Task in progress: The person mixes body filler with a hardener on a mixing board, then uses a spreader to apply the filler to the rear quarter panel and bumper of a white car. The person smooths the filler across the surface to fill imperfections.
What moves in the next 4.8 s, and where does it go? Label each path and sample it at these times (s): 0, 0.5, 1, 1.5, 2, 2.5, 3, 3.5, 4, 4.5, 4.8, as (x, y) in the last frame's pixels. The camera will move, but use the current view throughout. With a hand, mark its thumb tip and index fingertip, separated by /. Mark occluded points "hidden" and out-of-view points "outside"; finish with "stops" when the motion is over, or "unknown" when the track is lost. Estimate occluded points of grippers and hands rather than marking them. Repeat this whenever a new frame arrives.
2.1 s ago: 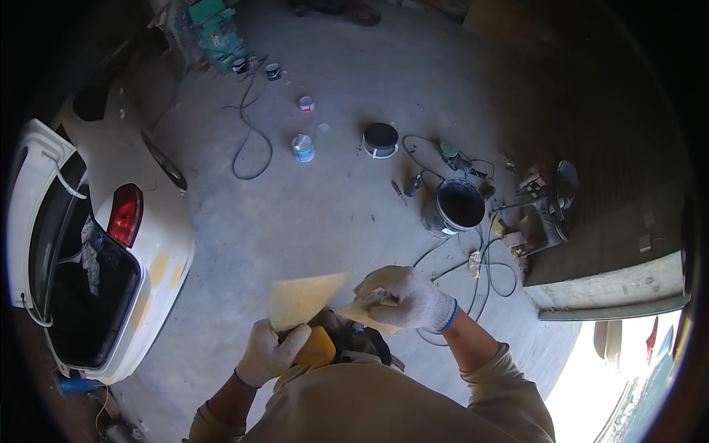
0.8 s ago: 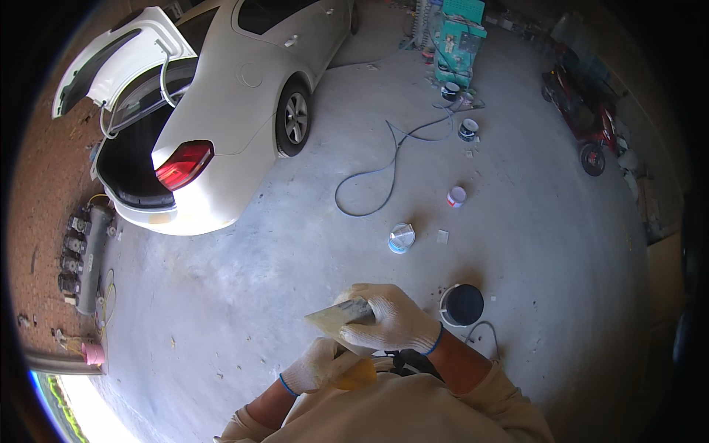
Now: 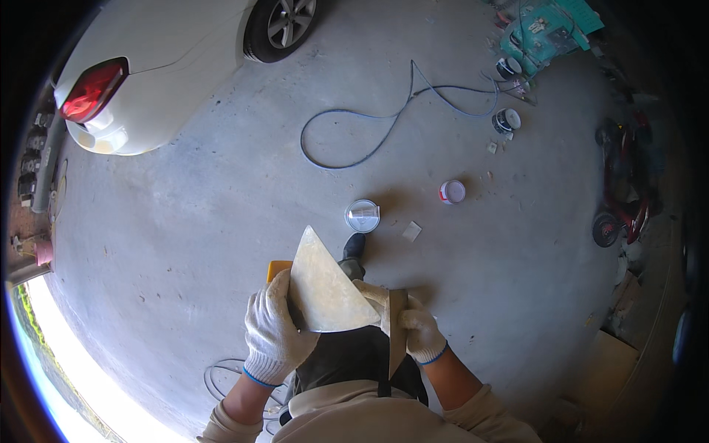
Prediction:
wide metal putty knife: (321, 290) (318, 212) (312, 213) (326, 226) (302, 223) (323, 227) (321, 225) (334, 219) (337, 208) (341, 203) (344, 203)
flat metal spreader: (397, 330) (369, 207) (320, 228) (328, 210) (341, 233) (327, 262) (349, 268) (372, 221) (379, 230) (382, 229) (385, 230)
yellow plastic spreader: (278, 270) (310, 255) (326, 247) (336, 243) (326, 237) (340, 241) (335, 252) (335, 250) (345, 236) stops
left hand: (311, 312)/(287, 270) (330, 226)/(308, 223) (321, 227)/(304, 227) (335, 241)/(315, 225) (319, 234)/(316, 232) (329, 237)/(340, 235) (330, 233)/(332, 240) (338, 232)/(333, 232) (347, 223)/(341, 222) stops
right hand: (401, 321)/(367, 292) (364, 210)/(368, 205) (331, 226)/(330, 224) (327, 218)/(327, 216) (341, 235)/(336, 229) (336, 262)/(332, 258) (358, 269)/(353, 266) (375, 219)/(377, 216) (383, 227)/(382, 224) (386, 226)/(385, 223) (389, 227)/(388, 224)

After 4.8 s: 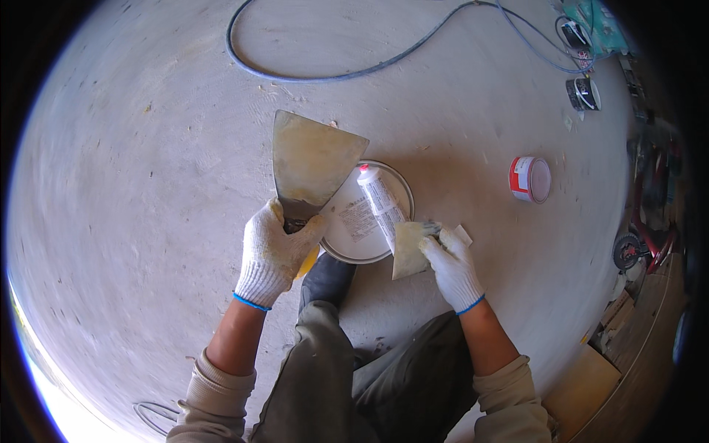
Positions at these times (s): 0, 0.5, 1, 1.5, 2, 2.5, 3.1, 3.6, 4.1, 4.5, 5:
wide metal putty knife: (310, 168) (294, 189) (273, 193) (257, 195) (290, 163) (312, 163) (278, 175) (155, 256) (88, 269) (330, 72) (386, 93)
flat metal spreader: (412, 248) (459, 230) (192, 228) (351, 270) (434, 252) (392, 235) (411, 245) (439, 267) (429, 215) hidden hidden
yellow plastic spreader: (307, 261) (303, 268) (299, 275) (295, 281) (303, 258) (319, 276) (306, 272) (207, 329) (203, 237) (213, 153) hidden
white hardener tube with red tip: (382, 204) (391, 210) (378, 218) (369, 224) (453, 209) stops
round metal can lid: (363, 213) (363, 213) (363, 213) (363, 213) (363, 213) (370, 219) (346, 212) (241, 281) (268, 182) (311, 82) (374, 98)
left hand: (320, 220)/(302, 211) (314, 262)/(297, 238) (294, 277)/(289, 261) (291, 238)/(284, 239) (314, 212)/(300, 209) (326, 232)/(311, 224) (303, 224)/(292, 219) (188, 291)/(182, 283) (110, 291)/(95, 291) (283, 110)/(284, 88) (347, 120)/(350, 103)
right hand: (425, 242)/(418, 232) (474, 226)/(469, 212) (231, 215)/(221, 217) (365, 270)/(374, 258) (450, 241)/(447, 227) (414, 218)/(406, 180) (423, 226)/(410, 202) (454, 235)/(428, 226) (436, 222)/(436, 195) (354, 206)/(361, 201) (340, 211)/(339, 205)

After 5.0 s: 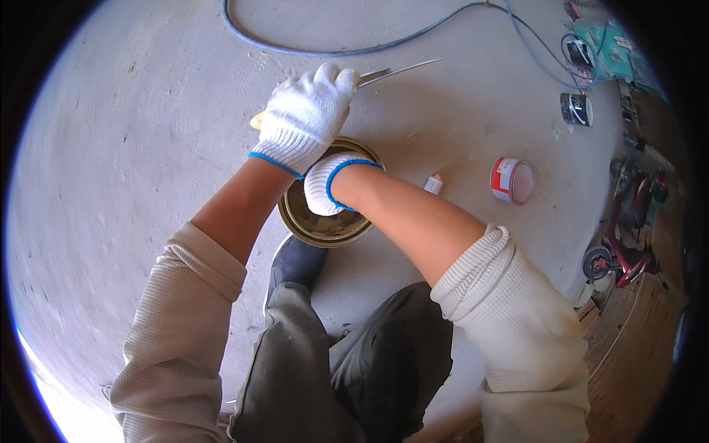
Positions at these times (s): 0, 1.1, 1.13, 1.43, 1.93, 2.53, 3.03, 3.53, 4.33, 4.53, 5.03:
wide metal putty knife: (382, 74) (349, 57) (347, 55) (332, 46) (336, 39) (341, 53) (340, 56) (160, 56) (269, 125) (275, 130) (346, 188)
flat metal spreader: hidden (301, 217) (297, 217) (274, 200) hidden hidden (334, 179) (395, 210) (505, 171) (479, 173) (416, 281)
yellow plastic spreader: hidden hidden hidden hidden hidden hidden hidden (229, 129) (265, 233) (269, 235) (267, 316)
round metal can lid: (371, 76) (353, 74) (353, 73) (345, 84) (345, 81) (352, 80) (354, 76) (260, 49) (331, 188) (334, 189) (356, 201)
left hand: (337, 96)/(343, 80) (322, 92)/(316, 75) (321, 91)/(313, 74) (321, 91)/(305, 73) (322, 84)/(307, 66) (334, 86)/(315, 70) (332, 86)/(314, 67) (213, 81)/(187, 80) (277, 185)/(265, 171) (284, 187)/(273, 172) (325, 302)/(321, 249)
right hand: (317, 191)/(316, 184) (296, 195)/(296, 189) (294, 194)/(294, 189) (289, 180)/(281, 178) (300, 159)/(299, 156) (309, 165)/(312, 159) (335, 160)/(355, 173) (420, 213)/(421, 194) (538, 205)/(537, 183) (520, 206)/(518, 190) (459, 310)/(451, 299)

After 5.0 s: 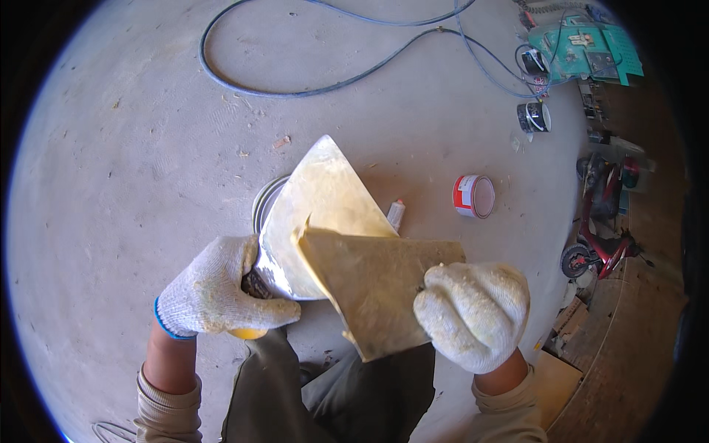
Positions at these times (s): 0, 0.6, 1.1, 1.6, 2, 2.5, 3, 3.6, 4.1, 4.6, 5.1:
wide metal putty knife: (310, 216) (302, 254) (267, 203) (248, 218) (259, 203) (264, 208) (264, 217) (309, 228) (205, 166) (60, 185) hidden
flat metal spreader: (377, 288) (389, 257) (384, 182) (310, 211) (298, 146) (289, 140) (302, 147) (297, 177) (277, 161) (245, 107) hidden
yellow plastic spreader: (249, 332) (261, 316) (269, 305) (286, 309) (284, 290) hidden hidden hidden (252, 279) (209, 409) hidden
white hardener tube with red tip: (395, 215) (395, 215) (395, 215) (391, 232) (398, 216) (318, 227) (314, 241) (344, 300) (302, 220) (448, 191) hidden
left hand: (300, 316)/(293, 271) (287, 318)/(282, 280) (278, 279)/(272, 264) (282, 276)/(281, 259) (290, 255)/(282, 250) (293, 251)/(279, 238) (298, 262)/(284, 237) (275, 249)/(277, 225) (246, 230)/(236, 216) (179, 337)/(148, 315) unknown
right hand: (421, 311)/(408, 298) (411, 293)/(394, 265) (402, 210)/(404, 181) (392, 205)/(401, 211) (388, 205)/(394, 189) (297, 231)/(316, 233) (297, 249)/(302, 243) (315, 252)/(305, 258) (300, 239)/(319, 205) outside unknown

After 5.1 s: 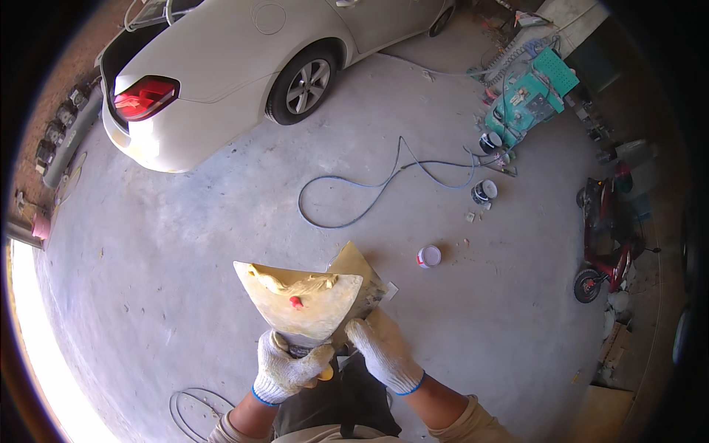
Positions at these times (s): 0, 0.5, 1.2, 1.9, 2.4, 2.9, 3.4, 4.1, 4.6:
wide metal putty knife: (299, 305) (79, 350) hidden hidden hidden hidden hidden hidden hidden
flat metal spreader: (361, 279) (75, 393) hidden hidden hidden hidden hidden hidden hidden
yellow plastic spreader: (325, 372) (133, 436) (48, 363) hidden hidden hidden hidden hidden hidden
left hand: (328, 352)/(326, 343) (115, 409)/(115, 394) unknown
right hand: (349, 321)/(342, 312) (109, 422)/(74, 413) unknown

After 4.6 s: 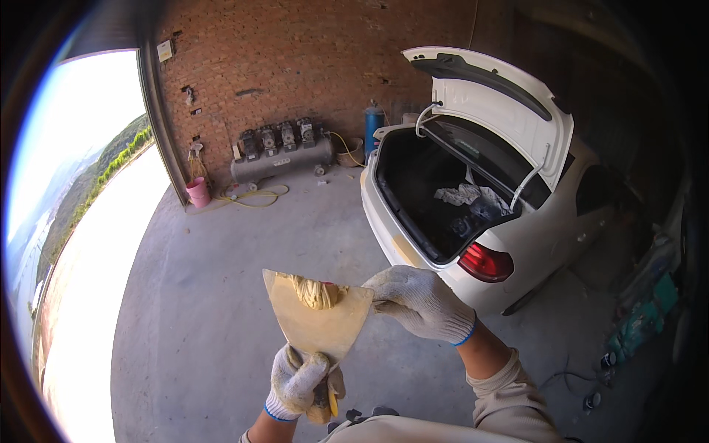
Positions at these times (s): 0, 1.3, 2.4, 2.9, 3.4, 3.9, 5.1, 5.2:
wide metal putty knife: (318, 317) (326, 300) (290, 328) (276, 340) (227, 316) (227, 250) (244, 169) (247, 170)
flat metal spreader: hidden (328, 352) (321, 336) (278, 341) (286, 260) (259, 224) (234, 170) (230, 171)
yellow plastic spreader: (332, 401) hidden hidden hidden (249, 372) (231, 315) hidden hidden
left hand: (324, 358)/(336, 357) (349, 359)/(344, 343) (312, 370)/(309, 368) (283, 384)/(277, 360) (243, 344)/(243, 346) (227, 275)/(235, 277) (247, 190)/(246, 182) (246, 188)/(245, 183)
right hand: (376, 305)/(365, 294) (344, 370)/(323, 354) (324, 360)/(300, 335) (288, 357)/(273, 335) (302, 275)/(295, 251) (262, 223)/(251, 216) (238, 179)/(230, 167) (237, 175)/(230, 165)

